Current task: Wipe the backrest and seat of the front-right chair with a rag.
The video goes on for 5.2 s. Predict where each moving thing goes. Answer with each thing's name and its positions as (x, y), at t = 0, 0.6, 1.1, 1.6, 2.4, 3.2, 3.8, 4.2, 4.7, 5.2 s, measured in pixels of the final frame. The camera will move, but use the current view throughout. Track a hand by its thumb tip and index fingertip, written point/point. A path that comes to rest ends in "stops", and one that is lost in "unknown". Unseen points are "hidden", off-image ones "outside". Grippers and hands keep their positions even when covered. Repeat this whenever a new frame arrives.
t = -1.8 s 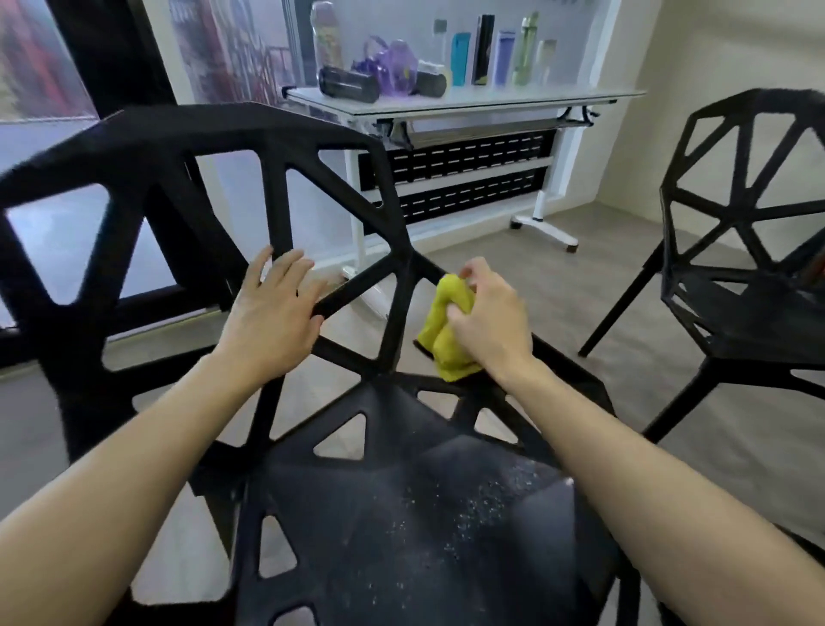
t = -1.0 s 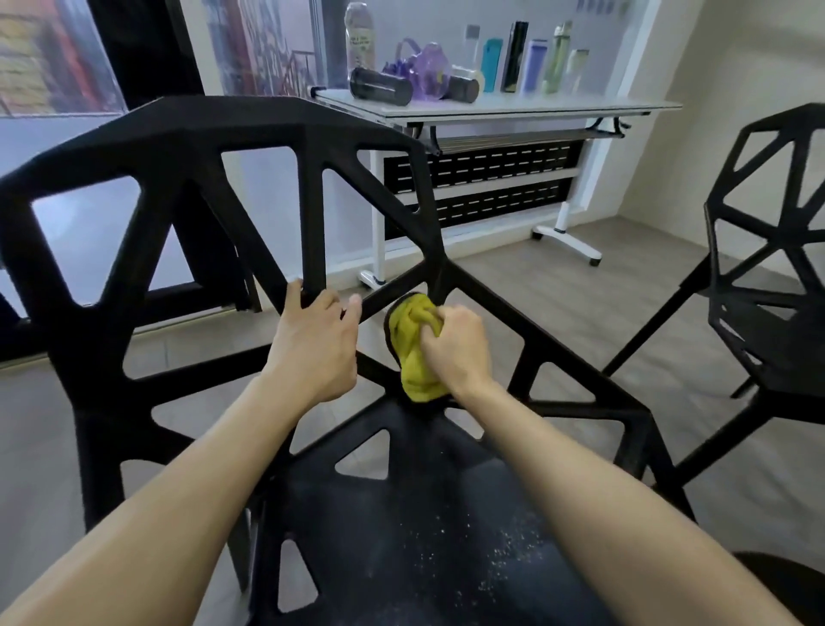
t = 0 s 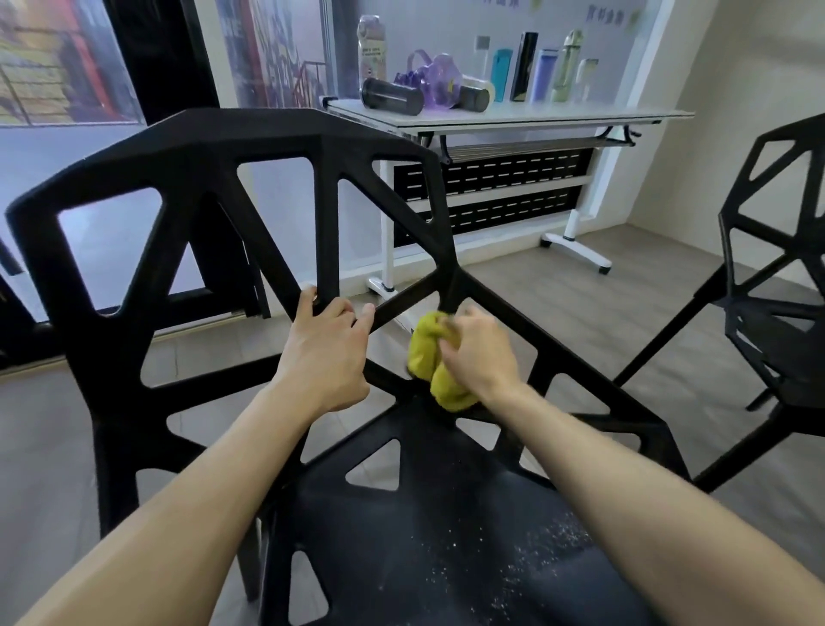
yellow cleaning rag: (438, 361) (453, 280) (476, 433) (520, 429) (491, 422) (443, 406) (398, 391) (368, 372) (377, 359) (389, 398)
left hand: (357, 365)/(367, 300) (355, 369)/(365, 303) (350, 370)/(361, 303) (351, 373)/(363, 303) (354, 380)/(361, 304) (278, 415)/(290, 337) (375, 378)/(386, 367) (333, 345)/(344, 326) (356, 367)/(321, 328) (277, 528)/(270, 519)
right hand: (445, 333)/(441, 323) (460, 296)/(447, 280) (497, 461)/(480, 461) (552, 472)/(519, 452) (492, 446)/(466, 421) (462, 403)/(442, 369) (427, 387)/(441, 344) (406, 399)/(390, 411) (426, 338)/(441, 314) (399, 409)/(381, 382)

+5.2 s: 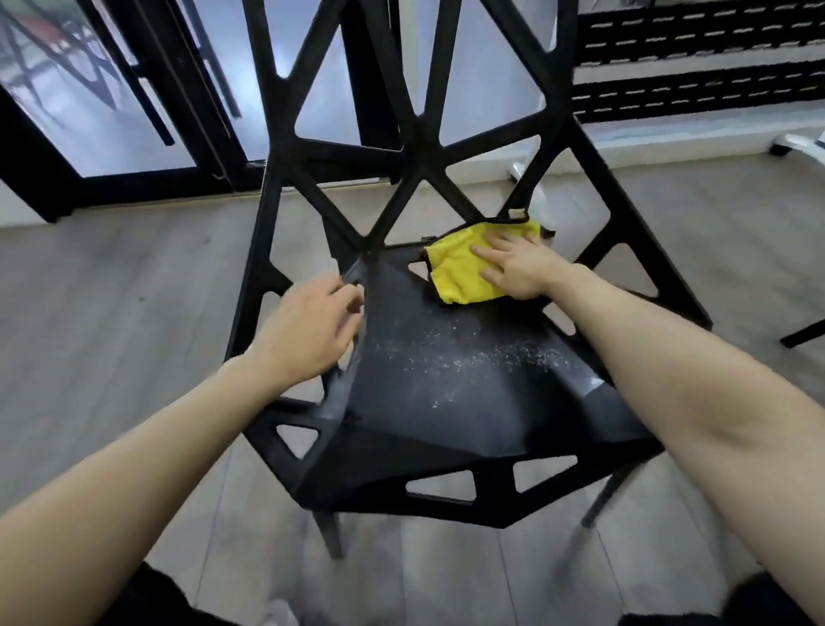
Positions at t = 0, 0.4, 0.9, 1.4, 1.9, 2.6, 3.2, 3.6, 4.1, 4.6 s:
yellow cleaning rag: (477, 261) (473, 302) (512, 322) (433, 353) (406, 348) (476, 275) (388, 277) (481, 262) (438, 271) (382, 274)
left hand: (357, 311)/(355, 307) (317, 341)/(298, 367) (319, 335)/(297, 357) (282, 263)/(272, 216) (270, 263)/(251, 211) (273, 260)/(256, 207) (272, 263)/(254, 207) stops
right hand: (482, 271)/(475, 246) (461, 288)/(488, 282) (491, 336)/(513, 292) (398, 371)/(416, 323) (379, 363)/(394, 313) (431, 288)/(475, 256) (353, 286)/(377, 251) (444, 272)/(470, 242) (405, 285)/(427, 257) (353, 288)/(369, 258)

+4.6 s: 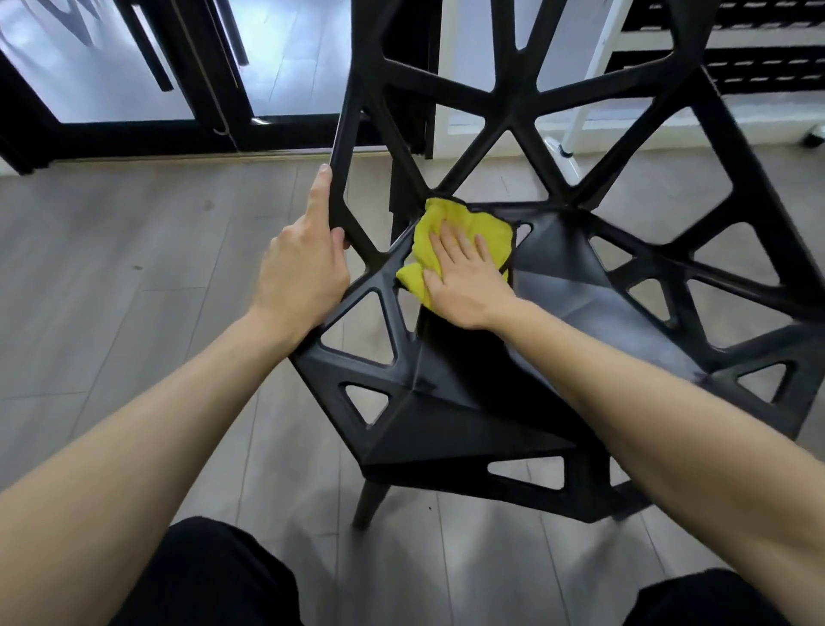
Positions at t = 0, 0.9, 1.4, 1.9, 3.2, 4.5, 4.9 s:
yellow cleaning rag: (454, 253) (559, 352) (572, 429) (559, 422) (515, 442) (509, 438) (749, 414)
left hand: (339, 228)/(320, 158) (345, 224)/(333, 181) (365, 305)/(354, 330) (340, 292)/(339, 334) (340, 314)/(339, 342) (423, 358)/(413, 350) (519, 345)/(502, 311)
right hand: (424, 268)/(436, 234) (492, 353)/(533, 316) (497, 457)/(528, 388) (484, 428)/(527, 381) (453, 468)/(478, 407) (445, 455)/(480, 391) (718, 408)/(739, 362)

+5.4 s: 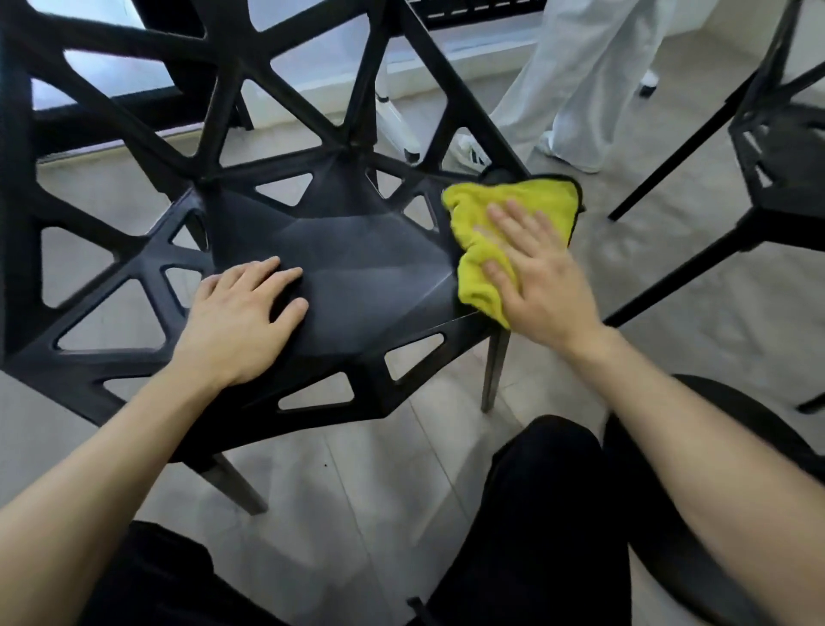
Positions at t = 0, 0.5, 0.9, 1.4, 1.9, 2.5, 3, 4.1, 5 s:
yellow cleaning rag: (512, 243) (472, 233) (419, 246) (458, 284) (435, 208) (476, 210) (474, 270) (357, 197) (275, 208)
left hand: (301, 298)/(296, 269) (301, 299)/(297, 269) (303, 300)/(297, 272) (304, 300)/(298, 271) (303, 300)/(298, 268) (308, 301)/(303, 270) (310, 301)/(304, 271) (167, 316)/(145, 291) (171, 321)/(146, 291)
right hand: (485, 256)/(481, 222) (438, 242)/(435, 218) (375, 251)/(370, 216) (427, 306)/(413, 261) (412, 221)/(413, 194) (449, 219)/(455, 206) (444, 286)/(448, 252) (322, 214)/(336, 183) (254, 224)/(255, 195)

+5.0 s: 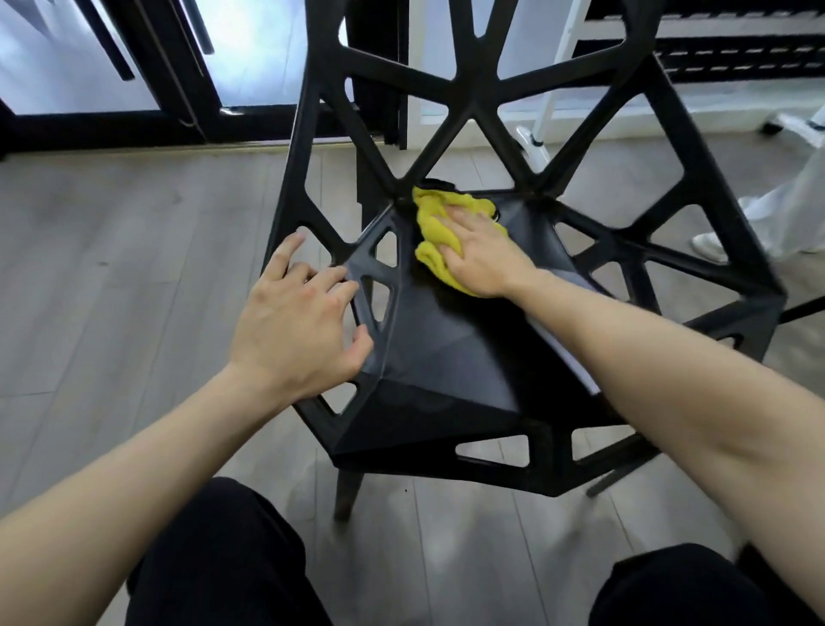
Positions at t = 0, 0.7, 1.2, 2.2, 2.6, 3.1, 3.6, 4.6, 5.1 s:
yellow cleaning rag: (455, 238) (549, 325) (586, 385) (531, 366) (711, 405) (449, 444) (410, 273) (381, 288) (376, 324)
left hand: (359, 326)/(339, 291) (354, 326)/(339, 295) (330, 304)/(326, 315) (312, 351)/(345, 350) (310, 348)/(340, 344) (288, 393)/(339, 372) (271, 201)/(299, 225) (258, 207)/(282, 196) (261, 213)/(289, 205)
right hand: (435, 249)/(437, 221) (508, 338)/(515, 337) (523, 391)/(545, 372) (475, 376)/(488, 380) (662, 401)/(686, 376) (409, 477)/(417, 414) (381, 263)/(398, 238) (351, 280)/(351, 252) (347, 324)/(345, 279)

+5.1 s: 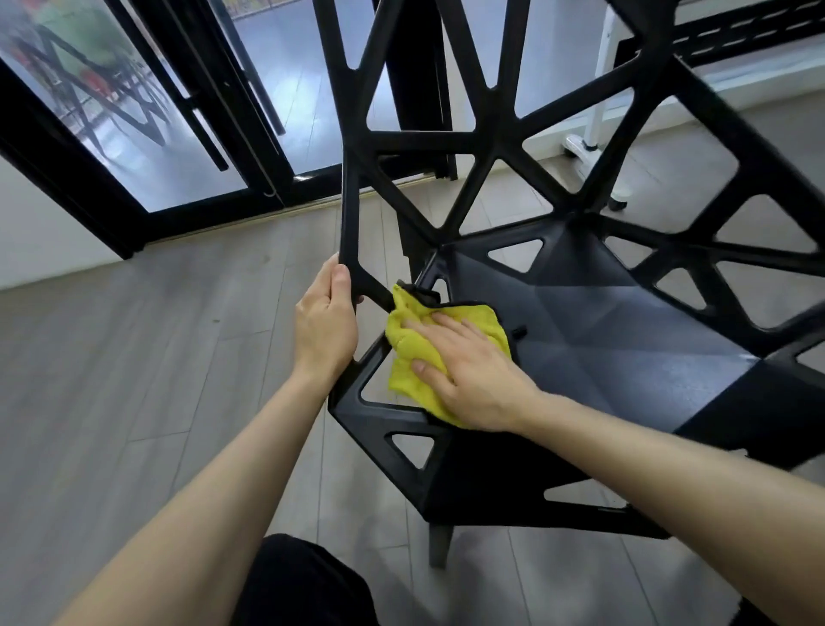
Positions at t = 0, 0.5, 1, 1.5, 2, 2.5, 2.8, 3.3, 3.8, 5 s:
yellow cleaning rag: (445, 352) (401, 367) (379, 399) (380, 417) (341, 232) (356, 306) (354, 162) (368, 199) (413, 215) (465, 240)
left hand: (338, 268)/(359, 257) (339, 266)/(352, 257) (344, 265)/(363, 281) (330, 305)/(356, 327) (322, 333)/(352, 331) (292, 289)/(326, 303) (333, 240)/(366, 246) (326, 243)/(362, 256) stops
right hand: (418, 355)/(412, 314) (369, 374)/(366, 339) (339, 436)/(329, 380) (354, 474)/(323, 414) (326, 254)/(327, 217) (344, 311)/(327, 271) (342, 133)/(343, 106) (372, 186)/(366, 169) (409, 189)/(400, 171) (473, 223)/(465, 210)

